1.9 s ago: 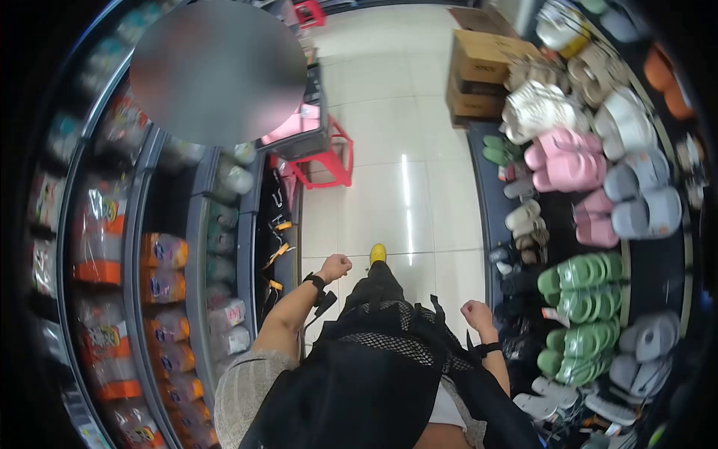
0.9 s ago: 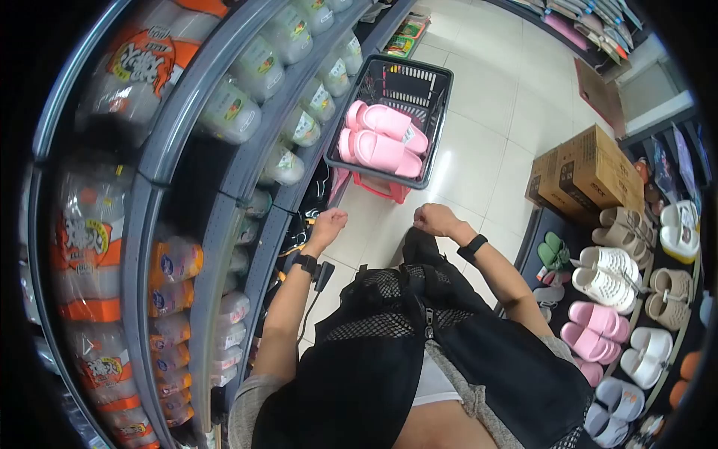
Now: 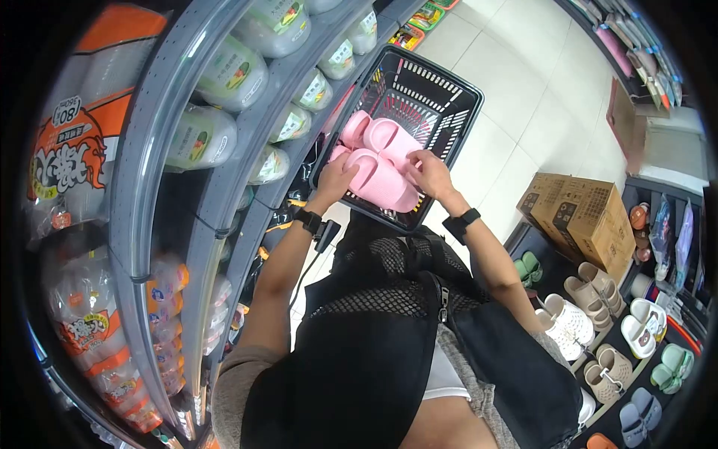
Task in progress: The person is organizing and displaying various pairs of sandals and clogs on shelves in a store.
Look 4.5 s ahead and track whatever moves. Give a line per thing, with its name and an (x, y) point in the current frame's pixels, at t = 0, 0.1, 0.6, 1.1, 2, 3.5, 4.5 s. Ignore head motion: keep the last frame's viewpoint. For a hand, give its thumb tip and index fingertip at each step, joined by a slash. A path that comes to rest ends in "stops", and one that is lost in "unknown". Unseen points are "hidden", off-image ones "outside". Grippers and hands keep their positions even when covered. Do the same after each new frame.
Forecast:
pair of pink slide sandals: (385, 165) (384, 161) (397, 142) (415, 134) (413, 150) (459, 176) (488, 189)
pair of pink slide sandals: hidden hidden hidden (378, 199) (378, 199) (390, 164) (374, 140)
left hand: (357, 170)/(353, 159) (353, 160)/(352, 152) (349, 128)/(358, 123) (367, 140)/(374, 119) (390, 147)/(386, 140) (386, 167)/(379, 156) (374, 139)/(365, 140)
right hand: (409, 170)/(411, 163) (413, 163)/(416, 155) (436, 137)/(431, 141) (445, 159)/(437, 154) (460, 173)/(462, 174) (483, 177)/(484, 179) (510, 198)/(510, 199)

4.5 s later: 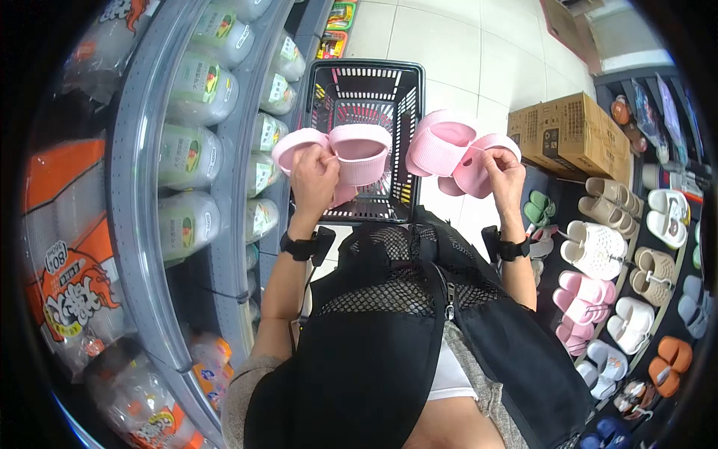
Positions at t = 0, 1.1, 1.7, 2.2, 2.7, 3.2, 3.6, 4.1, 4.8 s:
pair of pink slide sandals: (462, 155) (520, 359) (525, 387) (550, 365) (567, 356) (576, 349) (581, 356) stops
pair of pink slide sandals: (334, 161) (511, 320) (540, 360) (561, 346) (563, 340) (563, 344) (560, 346) (552, 346) (562, 351)
left hand: (334, 160)/(327, 163) (513, 309)/(508, 309) (545, 356)/(543, 354) (562, 346)/(562, 342) (563, 341)/(563, 338) (563, 347)/(564, 343) (561, 347)/(561, 345) (557, 349)/(556, 347) (568, 349)/(568, 348)
right hand: (485, 155)/(485, 156) (518, 350)/(517, 348) (526, 379)/(524, 379) (548, 359)/(547, 359) (564, 353)/(563, 352) (575, 347)/(576, 348) (570, 357)/(571, 357) (542, 360)/(544, 357) (558, 365)/(556, 364)

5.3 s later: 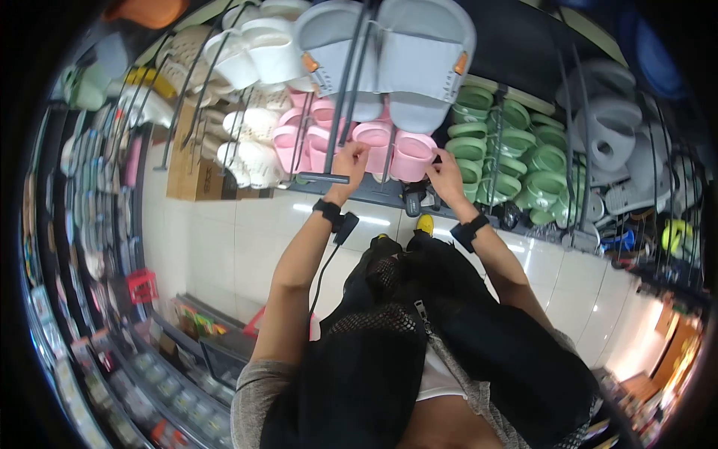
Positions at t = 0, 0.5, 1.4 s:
left hand: (367, 152)/(367, 149) (320, 292)/(321, 291) (311, 411)/(313, 409)
right hand: (428, 165)/(433, 151) (391, 223)/(391, 222) (271, 389)/(271, 385)

